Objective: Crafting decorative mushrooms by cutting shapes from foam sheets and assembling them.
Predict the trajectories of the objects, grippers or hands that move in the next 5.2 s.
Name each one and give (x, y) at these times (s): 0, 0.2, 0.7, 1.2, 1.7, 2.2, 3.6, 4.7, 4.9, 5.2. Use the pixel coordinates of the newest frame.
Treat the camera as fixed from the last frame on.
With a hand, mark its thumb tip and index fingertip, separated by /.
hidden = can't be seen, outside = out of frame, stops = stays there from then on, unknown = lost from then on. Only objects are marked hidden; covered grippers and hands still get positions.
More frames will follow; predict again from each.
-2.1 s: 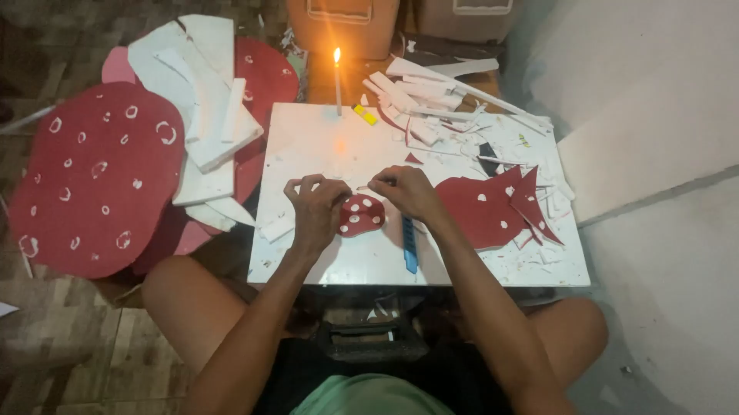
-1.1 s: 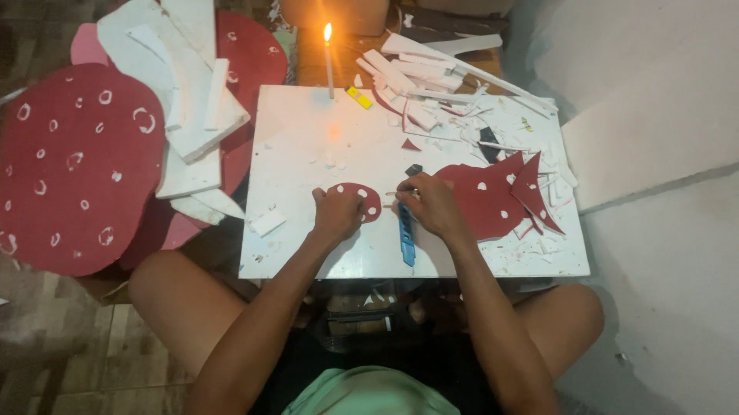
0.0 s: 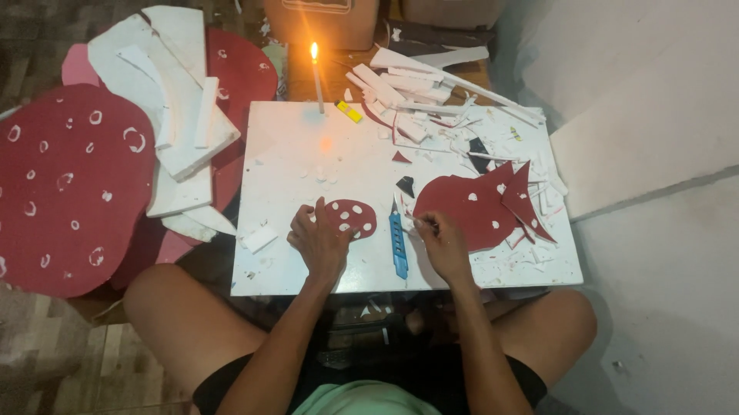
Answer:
small red spotted mushroom cap: (349, 219) (348, 221) (344, 222) (319, 181) (337, 193) (348, 199) (361, 178) (347, 183) (332, 172) (302, 164)
thin wooden stick: (416, 219) (417, 220) (387, 241) (359, 254) stops
long flat white foam strip: hidden hidden hidden hidden hidden hidden hidden (374, 67) (397, 112) (401, 123)
left hand: (355, 229)/(322, 201) (356, 231)/(325, 199) (330, 217)/(317, 208) (293, 172)/(286, 166) (309, 178)/(310, 172) (323, 221)/(339, 185) (340, 194)/(335, 175) (330, 204)/(339, 186) (313, 200)/(321, 175) (287, 195)/(285, 178)
right hand: (418, 222)/(418, 222) (418, 225)/(420, 224) (394, 238)/(387, 243) (358, 258)/(360, 253) (376, 182)/(365, 186) (383, 199)/(376, 205) (376, 185)/(386, 174) (389, 100)/(398, 97) (402, 103)/(403, 95) (418, 164)/(420, 147)

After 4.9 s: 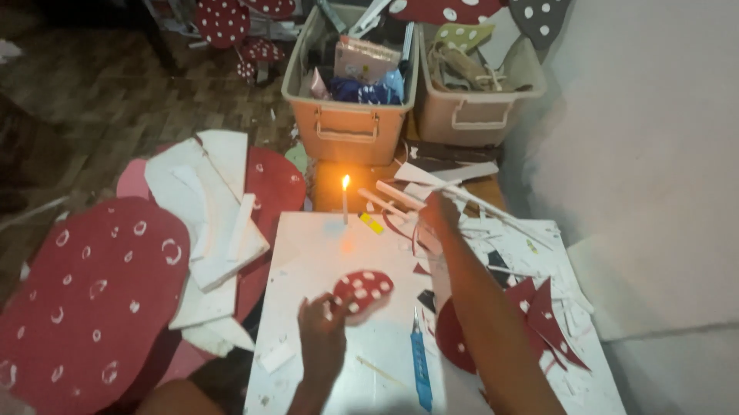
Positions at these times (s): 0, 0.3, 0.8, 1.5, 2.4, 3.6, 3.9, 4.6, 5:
small red spotted mushroom cap: (363, 292) (336, 295) (356, 317) (357, 297) (357, 289) (331, 325) (325, 329) stops
blue utility knife: (420, 367) (420, 367) (420, 367) (420, 367) (420, 367) (420, 367) (415, 340) (368, 329) (352, 324)
long flat white foam strip: (425, 228) (432, 252) (408, 307) (372, 341) stops
wide white foam sheet: hidden hidden hidden (443, 206) (445, 203) (403, 286) (319, 331) (337, 341) (334, 339)
left hand: (342, 318)/(351, 294) (317, 315)/(316, 297) (333, 327)/(333, 306) (332, 329)/(332, 311) (337, 321)/(338, 297) (371, 308)/(354, 282) (318, 329)/(302, 311) (341, 338)/(315, 321) (338, 337)/(319, 320)
right hand: (428, 213)/(429, 206) (446, 280)/(446, 262) (424, 306)/(426, 292) (465, 205)/(475, 197) (460, 208)/(476, 212) (450, 315)/(448, 303) (392, 368)/(400, 360) (372, 358)/(373, 335) (356, 343)/(359, 338)

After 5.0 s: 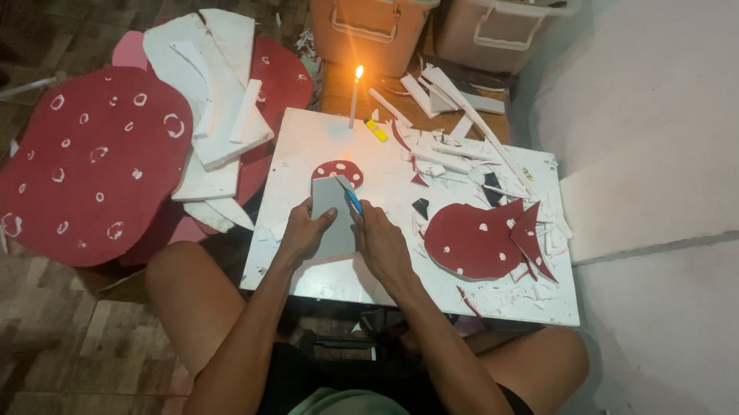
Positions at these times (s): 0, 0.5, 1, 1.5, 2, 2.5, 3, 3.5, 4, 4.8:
small red spotted mushroom cap: (338, 173) (338, 173) (338, 173) (338, 173) (338, 173) (338, 173) (338, 173) (338, 173) (344, 177) (337, 155)
blue utility knife: (353, 201) (351, 196) (357, 208) (361, 230) (362, 258) (373, 288) (424, 225) (447, 217) (450, 181) (417, 181)
wide white foam sheet: (334, 218) (336, 217) (337, 216) (346, 217) (351, 215) (338, 199) (347, 222) (403, 244) (390, 258) (390, 258)
curved white foam stem: hidden hidden hidden hidden hidden hidden (399, 211) (409, 184) (412, 188) (396, 200)
left hand: (339, 212)/(320, 201) (337, 211)/(331, 201) (340, 211)/(334, 199) (347, 211)/(333, 197) (353, 206)/(324, 195) (326, 190)/(322, 184) (352, 212)/(345, 199) (411, 237)/(389, 219) (346, 201)/(322, 163) (347, 181)/(325, 154)
right hand: (358, 211)/(359, 213) (359, 209)/(360, 207) (358, 223)/(360, 225) (361, 247)/(361, 249) (360, 273)/(360, 277) (371, 301)/(373, 313) (408, 226)/(414, 228) (429, 217)/(439, 223) (428, 190)/(446, 197) (399, 197)/(406, 189)

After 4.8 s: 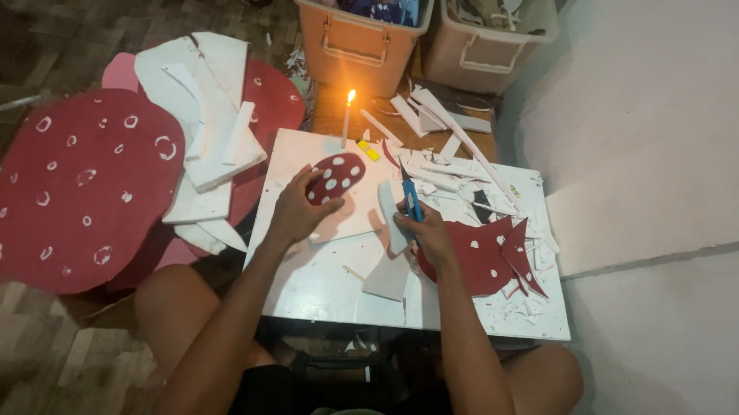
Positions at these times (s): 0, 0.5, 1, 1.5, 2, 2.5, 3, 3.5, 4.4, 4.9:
small red spotted mushroom cap: (335, 179) (350, 167) (377, 173) (360, 162) (282, 198) stops
blue utility knife: (411, 199) (402, 186) (400, 187) (405, 190) (386, 188) (393, 219) (391, 220) (387, 203) (383, 216) (359, 208)
curved white foam stem: (391, 219) (383, 185) (388, 197) (386, 190) (355, 189) (364, 187) (359, 192) (350, 210) (328, 216) (328, 209)
left hand: (343, 202)/(321, 175) (366, 188)/(343, 160) (386, 196)/(370, 167) (370, 187)/(355, 155) (368, 197)/(358, 190) (357, 185)/(346, 183) (361, 190)/(346, 186) (364, 199)/(353, 212) (329, 212)/(324, 204) (332, 202)/(326, 198)
right hand: (395, 216)/(401, 208) (382, 191)/(393, 184) (380, 190)/(384, 189) (379, 195)/(394, 192) (367, 203)/(377, 196) (391, 227)/(395, 220) (391, 229)/(393, 224) (389, 213)/(392, 207) (370, 229)/(380, 219) (363, 220)/(364, 204)

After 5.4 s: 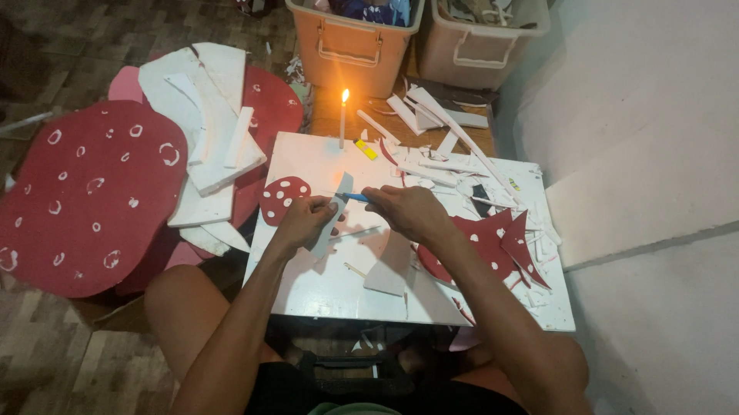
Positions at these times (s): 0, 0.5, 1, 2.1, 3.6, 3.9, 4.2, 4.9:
small red spotted mushroom cap: (284, 199) (284, 199) (284, 199) (284, 199) (284, 199) (284, 199) (286, 198) (360, 165)
blue utility knife: (357, 197) (378, 183) (350, 193) (349, 197) (375, 213) (389, 210) (393, 208) (408, 200)
curved white foam stem: (334, 214) (328, 201) (331, 188) (330, 182) (347, 210) (361, 211) (365, 212) (377, 197)
left hand: (336, 206)/(337, 207) (327, 196)/(327, 191) (336, 194)/(330, 184) (337, 191)/(330, 181) (346, 202)/(338, 197) (342, 203)/(340, 197) (298, 220)/(276, 186) (347, 198)/(368, 145)
right hand: (375, 205)/(363, 190) (379, 194)/(380, 189) (352, 204)/(355, 207) (352, 206)/(353, 209) (374, 212)/(366, 224) (362, 225)/(372, 221) (372, 220)/(377, 214) (385, 208)/(390, 200)

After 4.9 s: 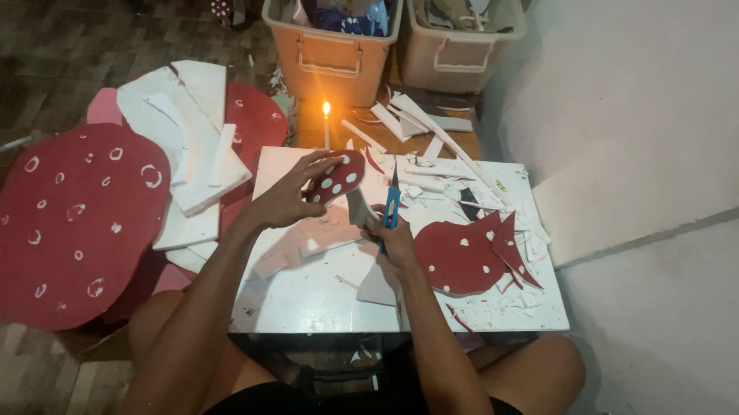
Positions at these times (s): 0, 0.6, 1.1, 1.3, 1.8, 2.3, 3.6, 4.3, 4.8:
small red spotted mushroom cap: (336, 178) (350, 169) (343, 161) (350, 165) (354, 155) (345, 165) (362, 179) (350, 192) (347, 193)
blue utility knife: (390, 207) (396, 198) (401, 192) (399, 193) (400, 195) (394, 199) (391, 190) (373, 197) (377, 196)
curved white foam stem: (359, 207) (361, 204) (367, 193) (365, 194) (365, 191) (358, 202) (376, 213) hidden hidden
left hand: (325, 211)/(343, 158) (346, 170)/(353, 156) (335, 165)/(344, 145) (352, 173)/(354, 145) (341, 166)/(351, 149) (348, 180)/(350, 147) (375, 210)/(358, 159) (359, 220)/(348, 183) (357, 219)/(348, 182)
right hand: (367, 218)/(372, 209) (373, 208)/(374, 198) (376, 200)/(381, 187) (375, 201)/(379, 190) (377, 204)/(380, 192) (370, 211)/(374, 200) (373, 207)/(375, 198) (357, 216)/(365, 214) (360, 215)/(368, 209)

